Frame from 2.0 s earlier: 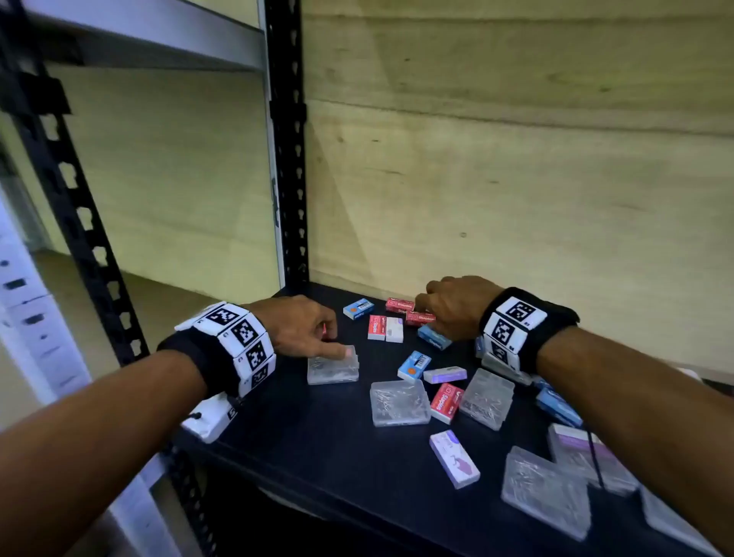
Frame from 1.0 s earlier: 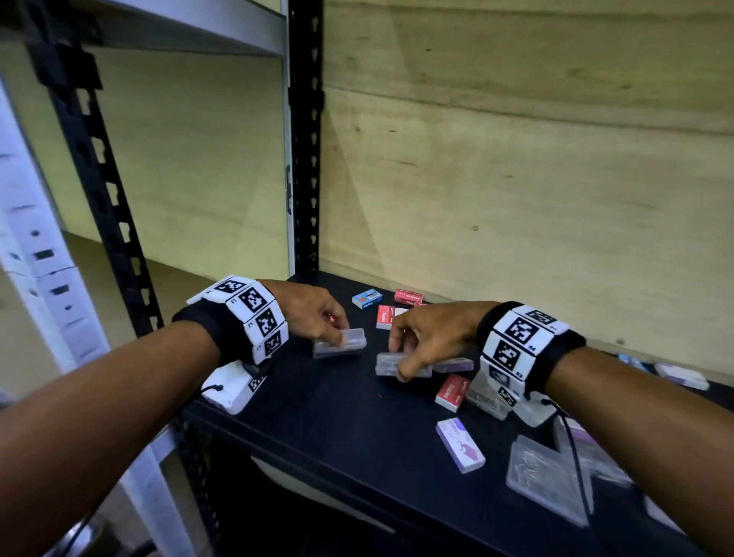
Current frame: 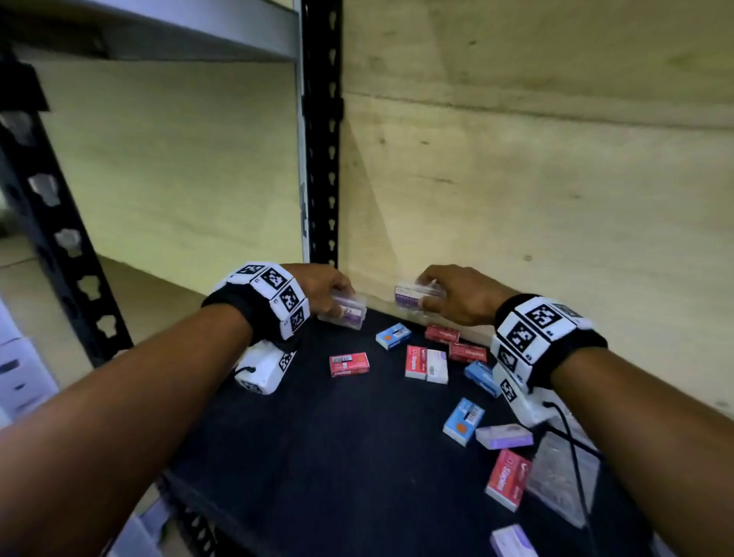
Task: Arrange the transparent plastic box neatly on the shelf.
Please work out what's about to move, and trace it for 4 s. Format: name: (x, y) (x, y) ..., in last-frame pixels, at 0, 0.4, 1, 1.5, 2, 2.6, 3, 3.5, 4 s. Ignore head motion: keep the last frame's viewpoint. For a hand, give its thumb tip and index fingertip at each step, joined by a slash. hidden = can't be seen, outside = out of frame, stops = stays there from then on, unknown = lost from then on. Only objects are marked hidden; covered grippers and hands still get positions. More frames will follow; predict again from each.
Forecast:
clear paper clip box with purple label: (345, 311) (344, 308) (348, 304) (348, 300) stops
clear paper clip box with purple label: (417, 299) (395, 306) (386, 308) (385, 308) (384, 307) stops
small red staples box: (349, 364) (349, 364) (349, 364) (349, 364) (349, 364) (352, 365) (361, 349) (467, 335) (502, 354)
small blue staples box: (393, 335) (393, 335) (393, 335) (393, 335) (393, 335) (390, 338) (406, 331) (546, 342) (671, 391)
left hand: (342, 310)/(352, 300) (337, 306)/(343, 292) (342, 302)/(351, 291) (342, 300)/(350, 284) (335, 296)/(337, 270) (354, 376)/(349, 353) (356, 360)/(357, 345) (464, 344)/(467, 328) (502, 362)/(504, 345)
right hand: (422, 302)/(421, 283) (400, 305)/(403, 292) (389, 309)/(393, 294) (390, 307)/(396, 291) (392, 309)/(399, 289) (399, 345)/(377, 323) (410, 340)/(403, 323) (551, 347)/(545, 329) (685, 401)/(675, 380)

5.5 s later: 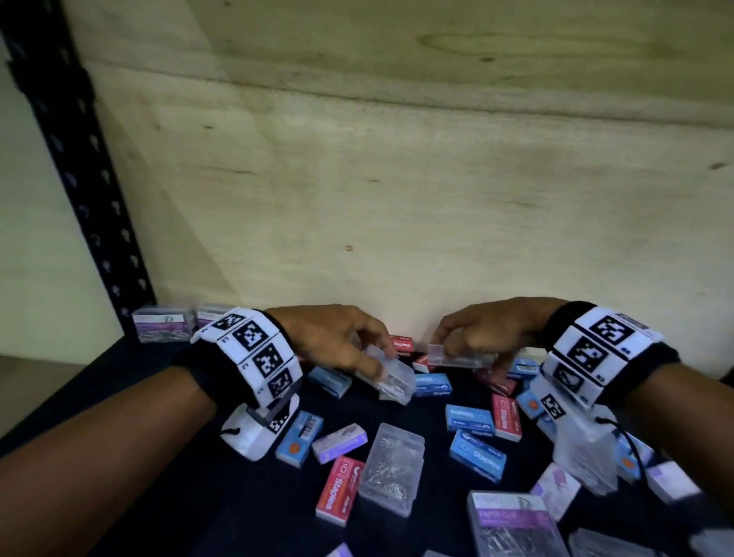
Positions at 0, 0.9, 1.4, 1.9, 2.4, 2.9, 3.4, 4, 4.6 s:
clear paper clip box with purple label: (390, 377) (145, 359) (155, 354) (155, 355) (159, 355) (156, 347) stops
clear paper clip box with purple label: (459, 357) (233, 335) (220, 345) (222, 345) (209, 347) stops
left hand: (390, 374)/(398, 357) (143, 329)/(133, 357) (145, 323)/(146, 350) (153, 319)/(125, 338) (142, 324)/(117, 334) (169, 345)/(154, 324) (176, 339)/(157, 316) (140, 338)/(149, 319) (139, 343)/(143, 316)
right hand: (446, 351)/(439, 352) (217, 337)/(231, 334) (203, 334)/(221, 332) (215, 344)/(236, 329) (215, 350)/(228, 339) (221, 349)/(229, 336) (223, 347)/(229, 341) (233, 350)/(232, 336) (228, 353)/(225, 324)

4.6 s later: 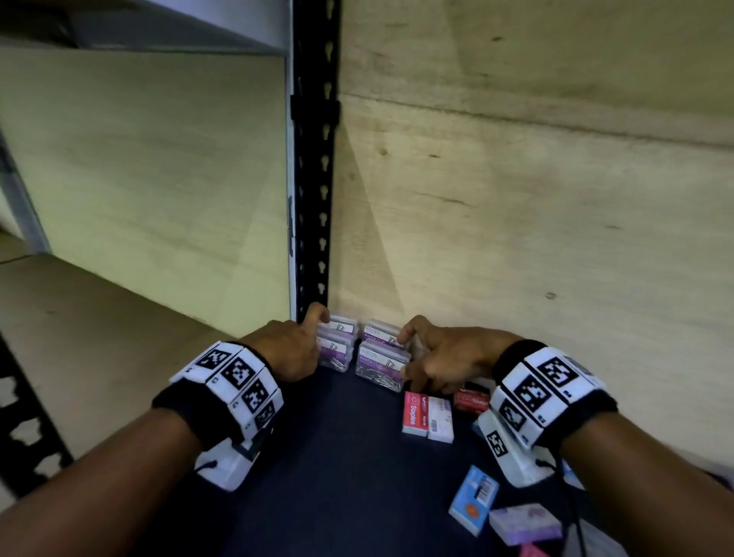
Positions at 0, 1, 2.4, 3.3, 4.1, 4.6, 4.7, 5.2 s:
clear paper clip box with purple label: (592, 542) outside outside (315, 379) (311, 374) (311, 370) stops
clear paper clip box with purple label: hidden outside outside (418, 391) (369, 386) stops
left hand: (321, 346)/(325, 320) outside/(590, 538) outside (312, 378)/(329, 354) (301, 370)/(320, 352) (307, 365)/(326, 345) (306, 365)/(325, 342) (405, 361)/(408, 337)
right hand: (402, 378)/(397, 346) outside outside (429, 397)/(423, 364) (371, 388)/(377, 364) (369, 388)/(373, 367) (368, 391)/(371, 366) (476, 394)/(474, 367)

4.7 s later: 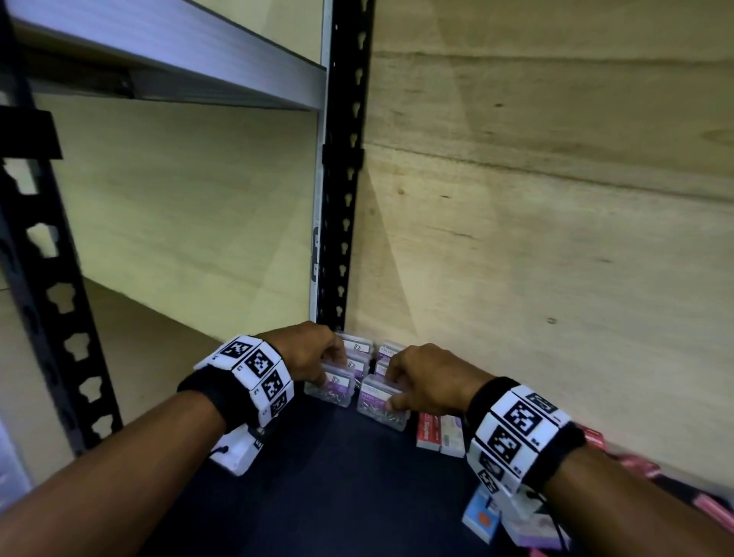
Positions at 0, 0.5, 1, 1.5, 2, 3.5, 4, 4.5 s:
clear paper clip box with purple label: outside outside outside outside outside (438, 465) (332, 436) (319, 412)
clear paper clip box with purple label: outside outside outside outside outside (564, 476) (404, 441) (386, 440)
left hand: (327, 381)/(344, 360) (420, 377)/(422, 356) outside/(730, 512) outside outside (444, 429)/(421, 457) (323, 428)/(314, 429) (304, 406)/(302, 400)
right hand: (385, 405)/(387, 383) (485, 408)/(483, 385) outside outside outside (544, 486)/(564, 472) (409, 455)/(419, 433) (391, 457)/(401, 427)

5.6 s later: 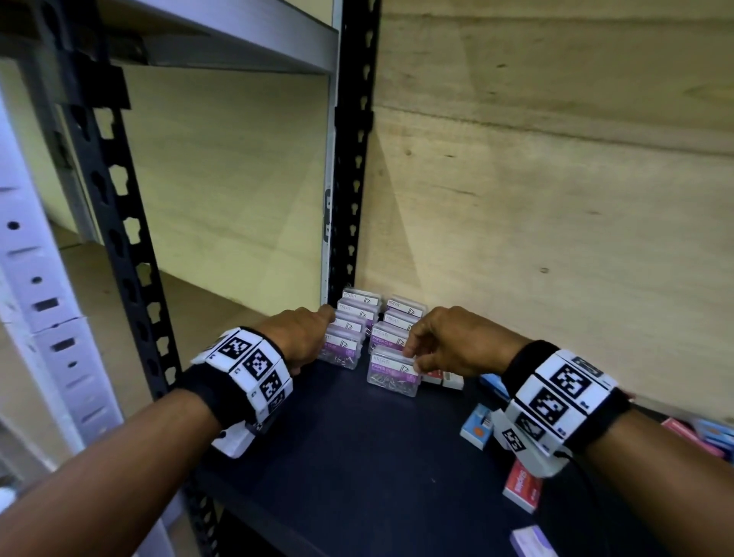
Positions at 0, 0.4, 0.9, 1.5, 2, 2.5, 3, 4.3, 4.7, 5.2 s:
clear paper clip box with purple label: (393, 372) (386, 365) (377, 357) stops
clear paper clip box with purple label: outside outside outside outside outside outside outside (326, 384) (315, 378) (315, 377)
clear paper clip box with purple label: outside outside outside outside outside outside outside (435, 418) (387, 404) (385, 402)
left hand: (307, 344)/(329, 318) (309, 344)/(335, 323) (340, 328)/(351, 308) outside/(676, 516) outside outside outside (327, 386)/(338, 366) (314, 375)/(325, 358) (313, 378)/(337, 354)
right hand: (411, 366)/(404, 357) (402, 361)/(397, 353) (426, 368)/(415, 345) outside outside outside outside (428, 414)/(437, 400) (381, 406)/(393, 387) (403, 400)/(392, 378)

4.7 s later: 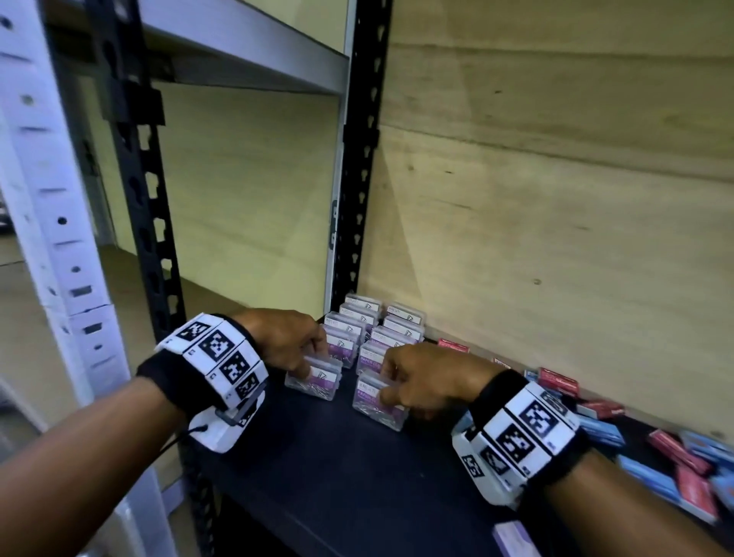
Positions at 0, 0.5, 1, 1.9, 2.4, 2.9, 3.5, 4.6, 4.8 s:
clear paper clip box with purple label: (381, 401) (378, 398) (366, 389) hidden hidden hidden hidden hidden hidden
left hand: (314, 372)/(325, 357) (312, 374)/(336, 353) (306, 363)/(328, 350) (520, 402)/(515, 381) outside outside outside outside outside
right hand: (376, 403)/(387, 386) (395, 397)/(386, 376) (382, 390)/(371, 378) (631, 459)/(606, 409) outside outside outside outside outside

